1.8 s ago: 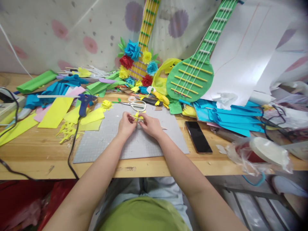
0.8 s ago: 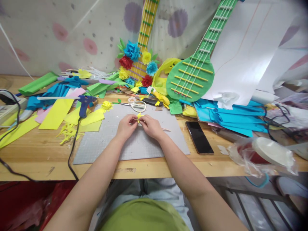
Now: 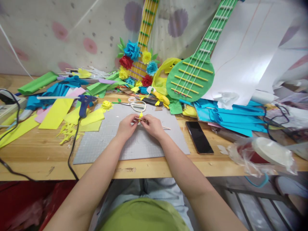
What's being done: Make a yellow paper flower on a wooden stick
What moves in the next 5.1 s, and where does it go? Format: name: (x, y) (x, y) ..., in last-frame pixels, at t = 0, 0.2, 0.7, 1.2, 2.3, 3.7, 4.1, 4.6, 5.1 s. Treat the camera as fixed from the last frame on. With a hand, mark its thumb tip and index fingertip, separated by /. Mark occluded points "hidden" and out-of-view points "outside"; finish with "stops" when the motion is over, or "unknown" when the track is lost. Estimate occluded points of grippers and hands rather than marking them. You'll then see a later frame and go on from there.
small yellow paper flower: (141, 116) (141, 116) (140, 116) (140, 116) (140, 117) (135, 119) (137, 118) (134, 119) (134, 119)

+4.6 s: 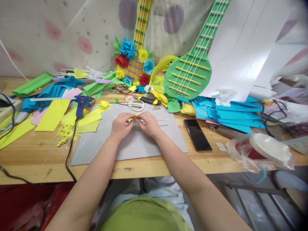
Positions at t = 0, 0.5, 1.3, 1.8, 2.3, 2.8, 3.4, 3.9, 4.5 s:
small yellow paper flower: (132, 119) (131, 119) (131, 119) (131, 119) (135, 116) (137, 116) stops
thin wooden stick: (147, 119) (147, 119) (147, 119) (147, 119) (146, 118) (148, 123) (152, 124) (151, 123) (149, 121)

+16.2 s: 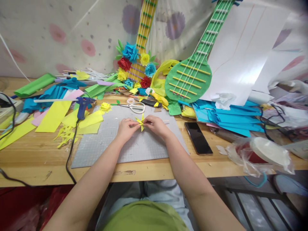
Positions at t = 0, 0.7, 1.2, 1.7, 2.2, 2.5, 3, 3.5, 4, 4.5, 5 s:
small yellow paper flower: (141, 123) (141, 123) (139, 121) (138, 118) stops
left hand: (140, 126)/(140, 125) (139, 125)/(139, 124) (141, 124)/(137, 122) (136, 122)/(136, 121) (137, 121)/(136, 120) (136, 120)/(136, 122) (135, 121)/(136, 120) (136, 121)/(135, 120) (135, 119)/(136, 120) stops
right hand: (144, 125)/(143, 125) (144, 125)/(143, 125) (143, 122)/(143, 122) (141, 121)/(141, 122) (141, 120)/(141, 121) (141, 120)/(140, 121) (140, 120)/(139, 121) (140, 120)/(139, 122) (138, 121)/(138, 123) (137, 122)/(137, 124) (137, 121)/(134, 121)

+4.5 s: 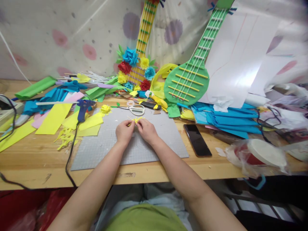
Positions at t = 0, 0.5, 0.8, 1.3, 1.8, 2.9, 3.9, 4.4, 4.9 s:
right hand: (137, 124)/(137, 126) (137, 123)/(134, 123) (138, 123)/(135, 122) (139, 122)/(135, 120) (139, 123)/(135, 121) (144, 123)/(144, 124) (141, 124)/(142, 122) (144, 124)/(144, 121) (142, 124)/(140, 123)

